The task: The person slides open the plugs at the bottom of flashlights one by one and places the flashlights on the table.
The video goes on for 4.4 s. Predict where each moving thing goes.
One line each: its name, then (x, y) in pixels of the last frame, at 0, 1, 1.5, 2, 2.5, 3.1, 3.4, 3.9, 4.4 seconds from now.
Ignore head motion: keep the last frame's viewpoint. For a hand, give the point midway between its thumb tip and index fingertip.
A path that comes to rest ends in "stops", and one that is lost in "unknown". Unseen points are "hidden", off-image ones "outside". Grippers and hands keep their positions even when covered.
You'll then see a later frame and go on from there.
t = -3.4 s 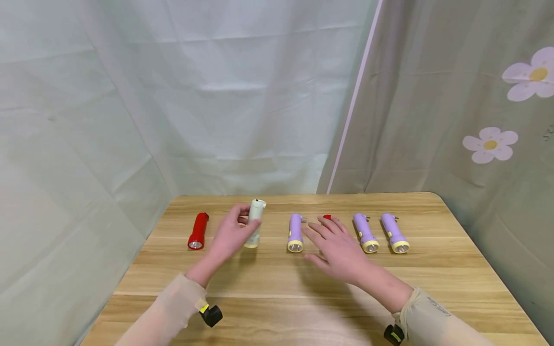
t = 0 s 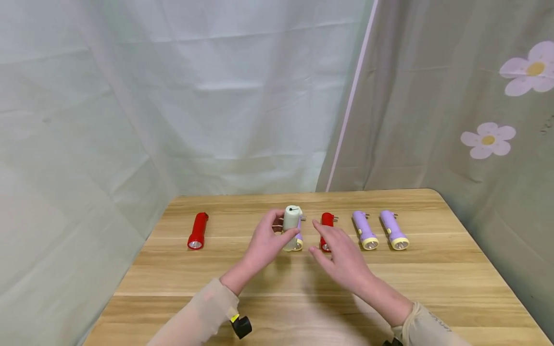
left hand: (285, 223) (282, 224) (282, 222) (279, 221) (273, 228) (282, 231) (286, 230) stops
right hand: (302, 235) (289, 243) (294, 234) (301, 243) (305, 247) (301, 235) (293, 235) (292, 237) (296, 240)

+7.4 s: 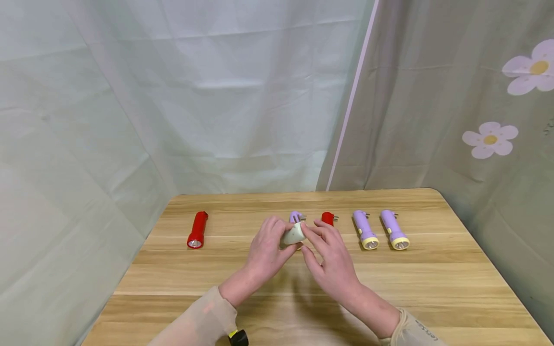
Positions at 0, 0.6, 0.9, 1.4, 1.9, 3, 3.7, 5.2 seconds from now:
pale green flashlight: (292, 235) (280, 228) (275, 226) (270, 220) (266, 225) (266, 228) stops
left hand: (288, 238) (276, 231) (273, 227) (268, 221) (258, 216) (256, 218) (254, 222) (203, 212)
right hand: (292, 237) (294, 237) (301, 234) (305, 239) (308, 243) (315, 263) (314, 263) (317, 259)

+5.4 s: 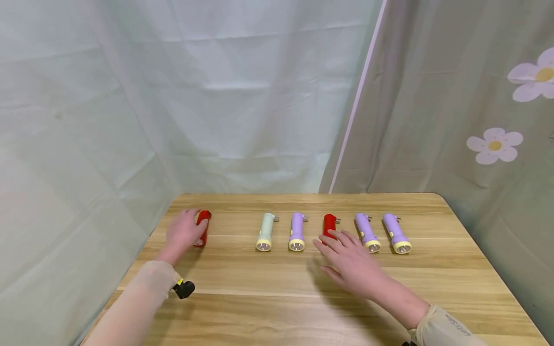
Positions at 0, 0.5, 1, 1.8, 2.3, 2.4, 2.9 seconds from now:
red flashlight: (202, 228) (202, 228) (201, 228) (202, 227) (206, 214) (208, 211) (223, 199)
left hand: (192, 215) (185, 220) (188, 223) (193, 228) (196, 208) (197, 204) (214, 191)
right hand: (309, 256) (277, 252) (264, 259) (265, 262) (267, 263) (268, 263) (277, 259)

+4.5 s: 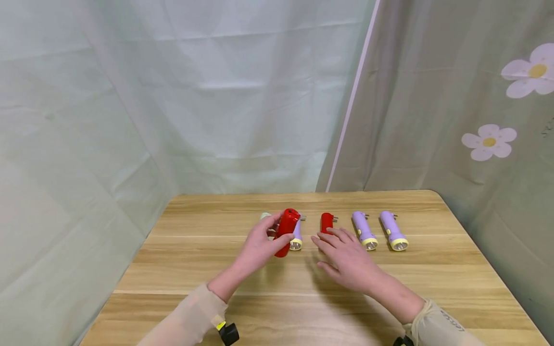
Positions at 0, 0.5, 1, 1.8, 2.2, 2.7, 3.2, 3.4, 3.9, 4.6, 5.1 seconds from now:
red flashlight: (287, 233) (285, 239) (288, 252) (288, 240) (295, 233) stops
left hand: (281, 226) (283, 231) (281, 241) (284, 239) (292, 236) (294, 232) (292, 229) stops
right hand: (306, 252) (305, 256) (307, 259) (308, 242) (303, 231) (301, 230) stops

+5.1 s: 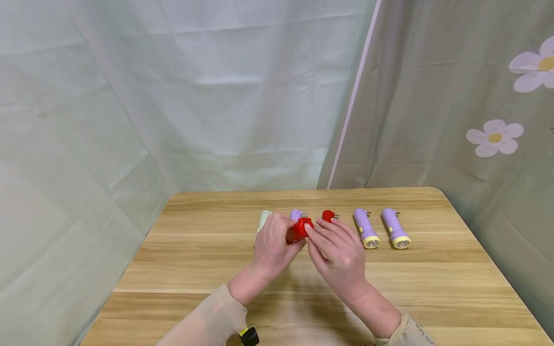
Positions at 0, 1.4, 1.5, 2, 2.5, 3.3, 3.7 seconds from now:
red flashlight: (296, 233) (296, 234) (296, 234) (296, 234) (295, 234) (294, 233) (282, 224)
left hand: (291, 229) (291, 231) (291, 231) (291, 231) (291, 231) (289, 231) (279, 223)

